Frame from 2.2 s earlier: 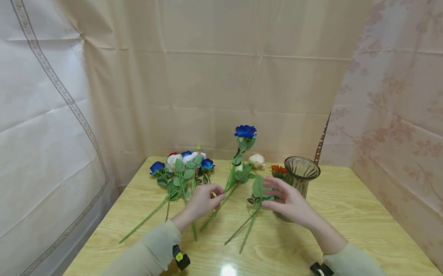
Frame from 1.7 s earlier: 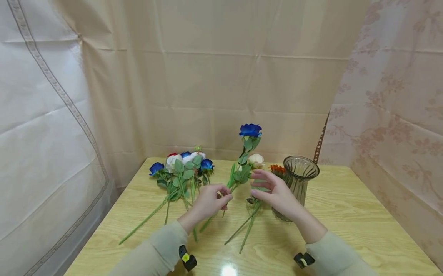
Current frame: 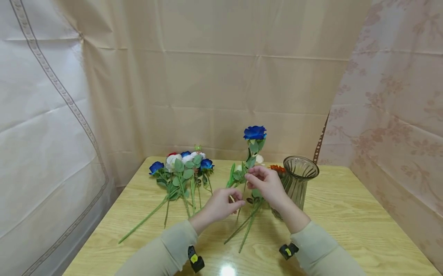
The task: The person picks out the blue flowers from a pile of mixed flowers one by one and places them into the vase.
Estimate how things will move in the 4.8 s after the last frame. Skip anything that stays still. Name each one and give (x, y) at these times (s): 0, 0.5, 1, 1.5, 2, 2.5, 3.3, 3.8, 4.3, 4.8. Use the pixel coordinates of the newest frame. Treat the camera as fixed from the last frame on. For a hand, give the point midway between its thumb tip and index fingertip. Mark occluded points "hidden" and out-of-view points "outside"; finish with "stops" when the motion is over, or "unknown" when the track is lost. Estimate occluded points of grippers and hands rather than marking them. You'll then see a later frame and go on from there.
blue rose with several leaves: (251, 160) (255, 154) (265, 143) (278, 133) (297, 123) (314, 114) (336, 101) (336, 106) (330, 118) (322, 128)
left hand: (244, 202) (240, 190) (237, 178) (242, 173) (250, 172) (258, 170) (270, 166) (276, 168) (278, 174) (278, 179)
right hand: (247, 175) (252, 168) (262, 157) (273, 148) (290, 138) (306, 128) (326, 115) (327, 121) (321, 132) (316, 141)

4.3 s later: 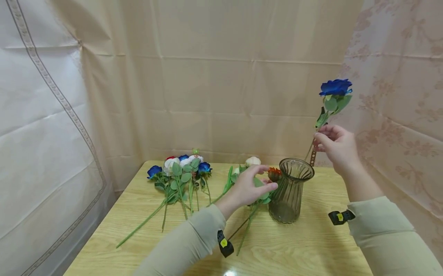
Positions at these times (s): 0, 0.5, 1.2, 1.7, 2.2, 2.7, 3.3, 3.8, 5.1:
blue rose with several leaves: (323, 119) (316, 129) (303, 145) (298, 154) (297, 164) stops
left hand: (274, 175) (274, 180) (274, 188) (272, 189) (272, 188) (270, 184) (268, 187) (264, 190) (252, 194)
right hand: (316, 133) (311, 142) (301, 158) (299, 164) (303, 160) (312, 156) (314, 163) (308, 170) (294, 185)

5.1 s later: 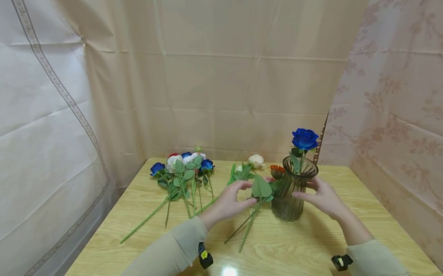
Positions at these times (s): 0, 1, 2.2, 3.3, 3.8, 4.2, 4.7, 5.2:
white tulip: (230, 182) (230, 182) (230, 182) (230, 182) (227, 187) (227, 185) (220, 182) (229, 190)
left hand: (255, 192) (238, 174) (218, 179) (210, 204) (208, 206) (211, 200) (211, 196) (223, 203)

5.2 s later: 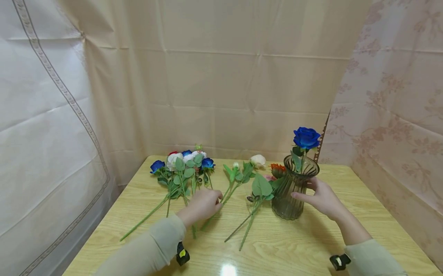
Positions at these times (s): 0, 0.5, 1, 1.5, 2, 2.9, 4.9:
left hand: (223, 201) (228, 210) (227, 191) (220, 185) (218, 193) (214, 199) unknown

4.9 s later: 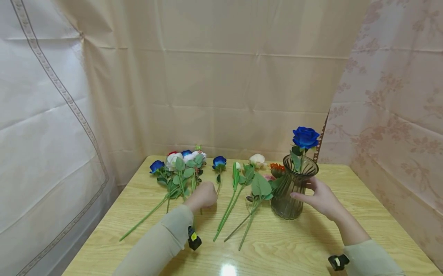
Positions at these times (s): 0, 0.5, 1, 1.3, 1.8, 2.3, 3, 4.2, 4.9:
blue rose with one leaf: hidden (222, 173) (225, 163) (226, 155) (229, 148) (226, 147) (228, 155) (228, 157) (226, 159)
right hand: (295, 183) (296, 184) (296, 184) (297, 185) (296, 184) (296, 184) (296, 184) (305, 191) (282, 202)

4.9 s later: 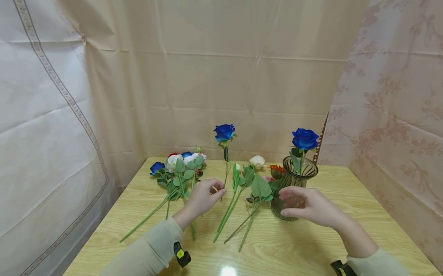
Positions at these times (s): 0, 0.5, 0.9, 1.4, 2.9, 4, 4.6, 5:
blue rose with one leaf: (226, 159) (228, 160) (231, 162) (236, 165) (239, 173) (252, 164) (276, 143) (294, 136)
left hand: (226, 190) (227, 191) (229, 192) (232, 194) (234, 203) (230, 181) (234, 172) (242, 169)
right hand: (282, 203) (268, 188) (259, 180) (250, 172) (239, 169) (252, 158) (275, 142) (293, 133)

